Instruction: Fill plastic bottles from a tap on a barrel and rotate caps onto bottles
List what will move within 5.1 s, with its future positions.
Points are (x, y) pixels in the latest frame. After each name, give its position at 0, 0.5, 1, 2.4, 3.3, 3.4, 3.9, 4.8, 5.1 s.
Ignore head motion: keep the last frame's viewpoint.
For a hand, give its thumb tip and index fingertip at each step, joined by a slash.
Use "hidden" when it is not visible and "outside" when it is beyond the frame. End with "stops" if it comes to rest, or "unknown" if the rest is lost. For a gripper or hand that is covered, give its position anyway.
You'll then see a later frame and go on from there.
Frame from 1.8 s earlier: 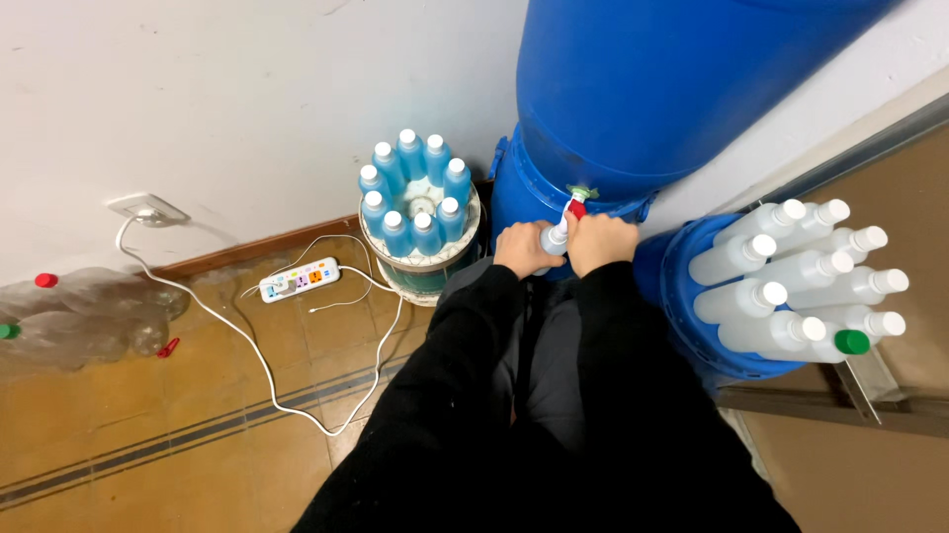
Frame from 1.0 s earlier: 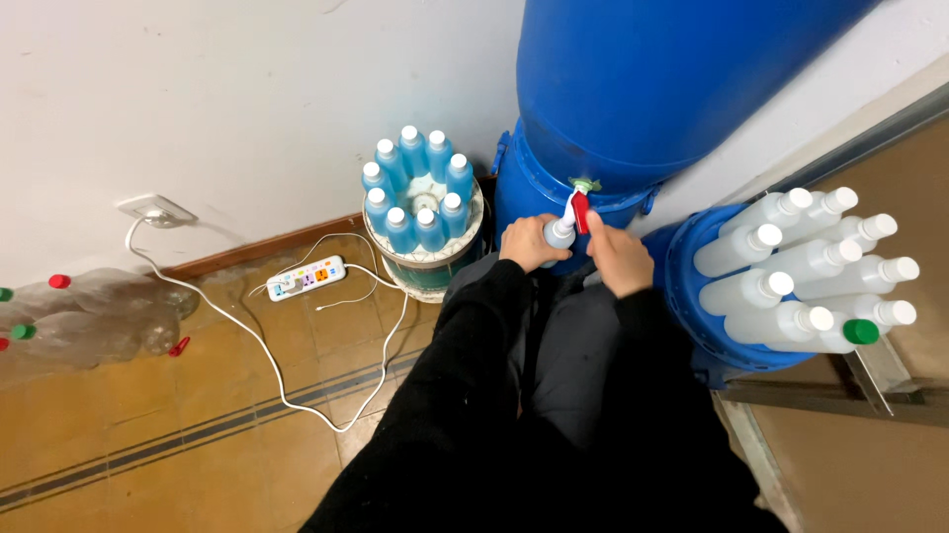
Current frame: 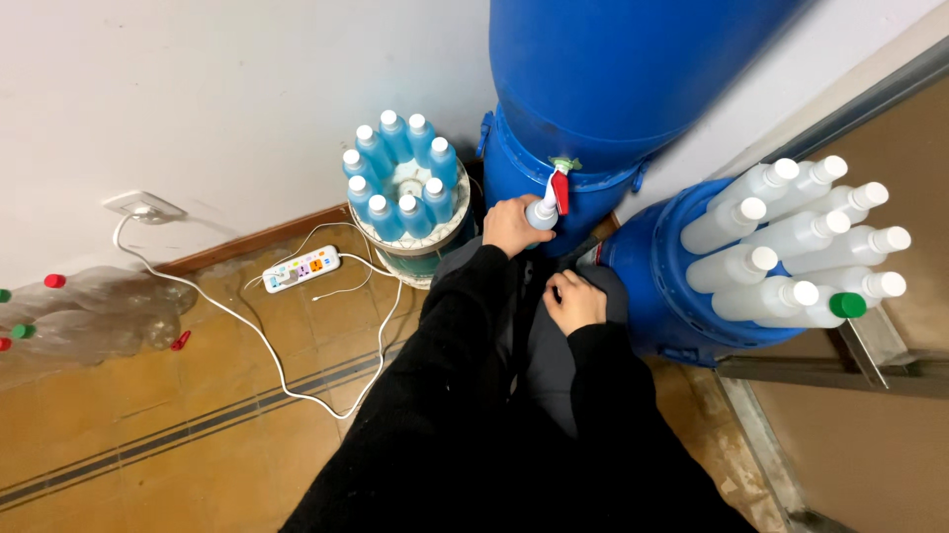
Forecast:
right hand: (548, 290)/(551, 288) (549, 292)/(552, 291) (550, 292)/(553, 291) (550, 293)/(552, 292) (555, 284)/(552, 280) (569, 262)/(563, 259) (564, 219)/(575, 185) (571, 216)/(582, 191) (572, 217)/(584, 192)

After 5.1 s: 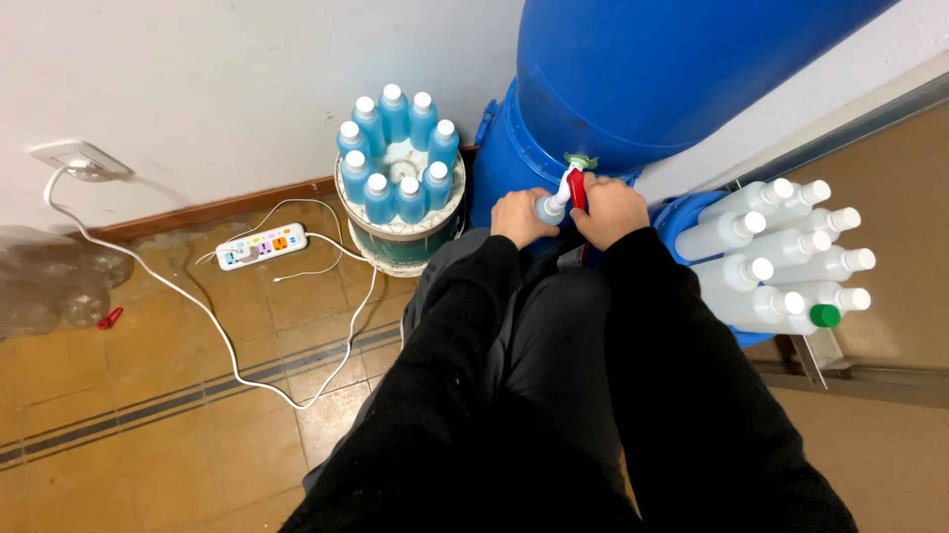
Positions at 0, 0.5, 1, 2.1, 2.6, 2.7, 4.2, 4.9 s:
translucent plastic bottle: (550, 210) (548, 210) (549, 212) (497, 247) (475, 326) (476, 327) (412, 125) (405, 153)
white screw cap: hidden hidden hidden (515, 242) (479, 327) (484, 330) (412, 107) (402, 134)
left hand: (561, 232)/(551, 203) (561, 232)/(550, 201) (561, 233)/(551, 203) (515, 273)/(507, 228) (492, 353)/(488, 298) (494, 361)/(487, 310) (424, 150)/(416, 104) (407, 175)/(397, 142)
right hand: (576, 211)/(587, 187) (575, 211)/(587, 179) (594, 206)/(589, 177) (504, 255)/(513, 216) (485, 329)/(457, 301) (485, 342)/(462, 299) (638, 302)/(677, 277) (758, 297)/(793, 265)

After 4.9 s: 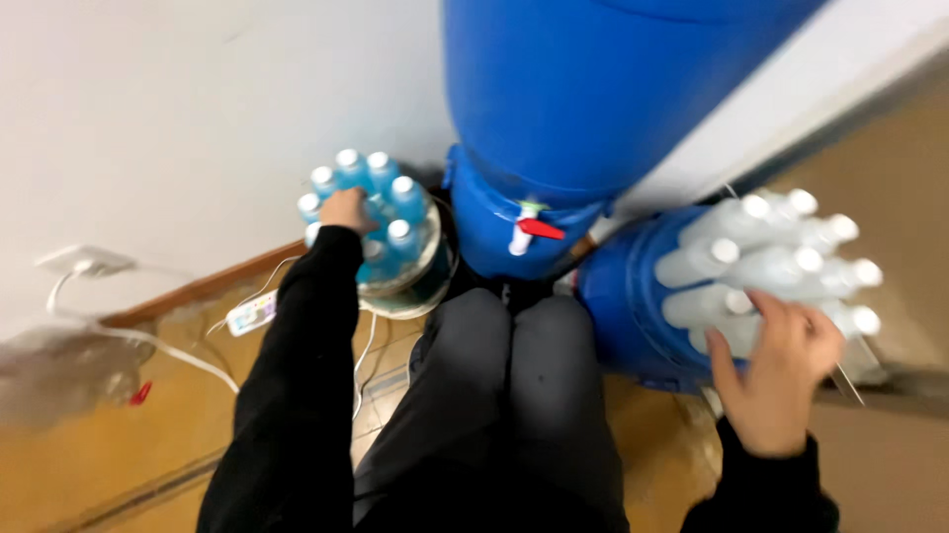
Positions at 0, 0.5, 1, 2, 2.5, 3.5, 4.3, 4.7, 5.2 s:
translucent plastic bottle: (692, 264) (686, 274) (545, 368) (506, 443) (514, 357) (510, 261) stops
white screw cap: (725, 250) (656, 308) (570, 380) hidden hidden hidden hidden hidden hidden
left hand: (378, 227)/(366, 196) (417, 309)/(390, 258) (572, 403)/(561, 327) (508, 493)/(527, 445) (528, 402)/(535, 350) (528, 280)/(505, 254) stops
right hand: (714, 333)/(748, 294) (707, 267)/(735, 254) (557, 392)/(568, 364) (509, 479)/(493, 458) (564, 385)/(530, 381) (524, 247)/(555, 252) (522, 334)/(538, 344) stops

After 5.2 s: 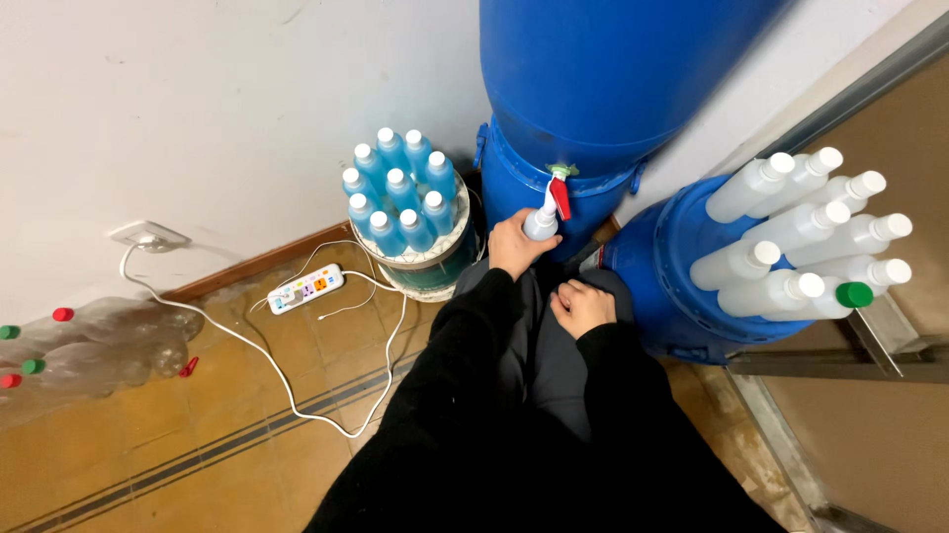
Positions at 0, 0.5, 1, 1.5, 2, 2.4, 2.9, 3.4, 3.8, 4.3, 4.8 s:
right hand: (550, 298)/(570, 308) (550, 296)/(569, 305) (550, 296)/(569, 305) (551, 295)/(569, 303) (551, 295)/(569, 304) (552, 296)/(570, 305) (552, 299)/(570, 307) (553, 299)/(571, 309) (552, 299)/(569, 308) (554, 290)/(567, 300) (592, 258)/(589, 246)

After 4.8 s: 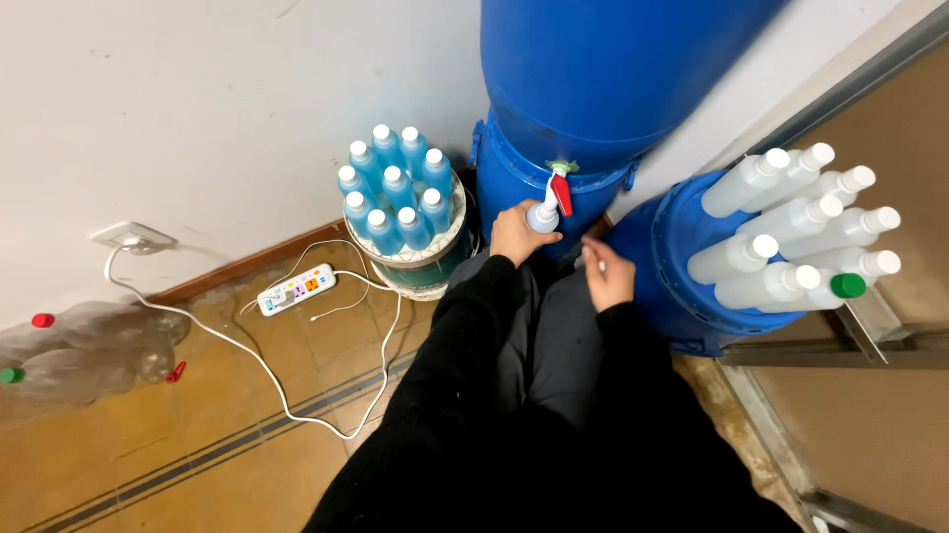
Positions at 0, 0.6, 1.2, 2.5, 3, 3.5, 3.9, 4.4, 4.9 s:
red tap handle: (562, 194) (564, 191) (565, 187) (562, 183) (577, 179) stops
translucent plastic bottle: (543, 218) (545, 218) (547, 218) (548, 217) (545, 225) (564, 264) (612, 289) (677, 239) (726, 192)
white screw cap: hidden hidden hidden hidden hidden (585, 254) (646, 279) (709, 226) (751, 182)
left hand: (562, 238)/(543, 207) (564, 239)/(546, 207) (564, 240)/(548, 206) (565, 240)/(546, 206) (559, 249)/(543, 220) (583, 293)/(577, 252) (644, 321)/(642, 273) (712, 280)/(712, 227) (748, 226)/(752, 183)
right hand: (586, 249)/(582, 237) (562, 222)/(566, 178) (557, 205)/(576, 188) (585, 193)/(579, 181) (620, 214)/(606, 195) (580, 262)/(575, 241) (645, 283)/(631, 267) (766, 213)/(795, 220) (768, 211)/(790, 155)

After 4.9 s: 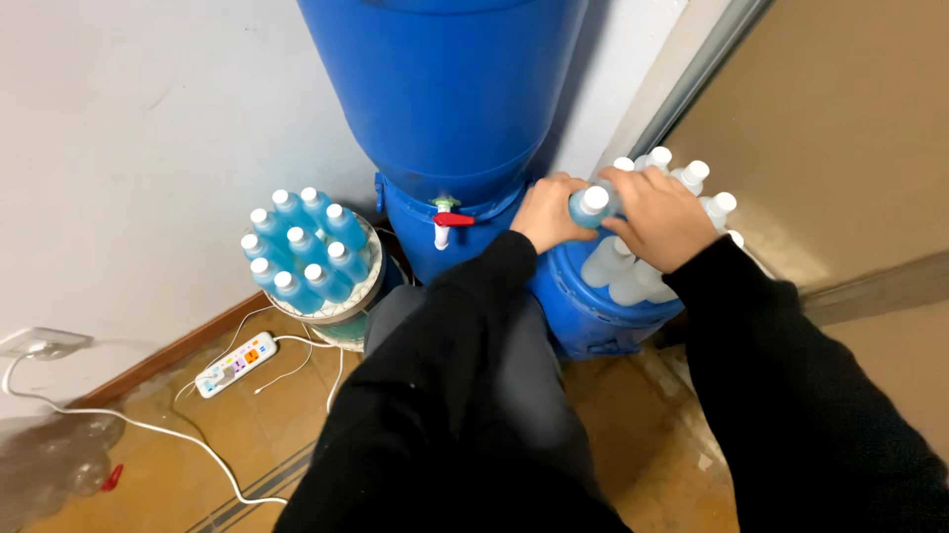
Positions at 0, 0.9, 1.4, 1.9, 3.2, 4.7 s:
translucent plastic bottle: (586, 209) (590, 228) stops
translucent plastic bottle: (605, 262) (566, 311) (483, 339) (459, 392) (434, 257) (436, 258)
white screw cap: hidden (597, 303) (492, 321) hidden hidden hidden
left hand: (597, 238)/(593, 200) (560, 253)/(548, 198) (507, 374)/(504, 331) (479, 418)/(496, 383) (448, 279)/(436, 249) (451, 277)/(434, 251)
right hand: (603, 224)/(605, 173) (583, 317)/(591, 291) (480, 335)/(491, 321) (410, 363)/(430, 342) (434, 237)/(444, 212) (480, 276)/(478, 300)

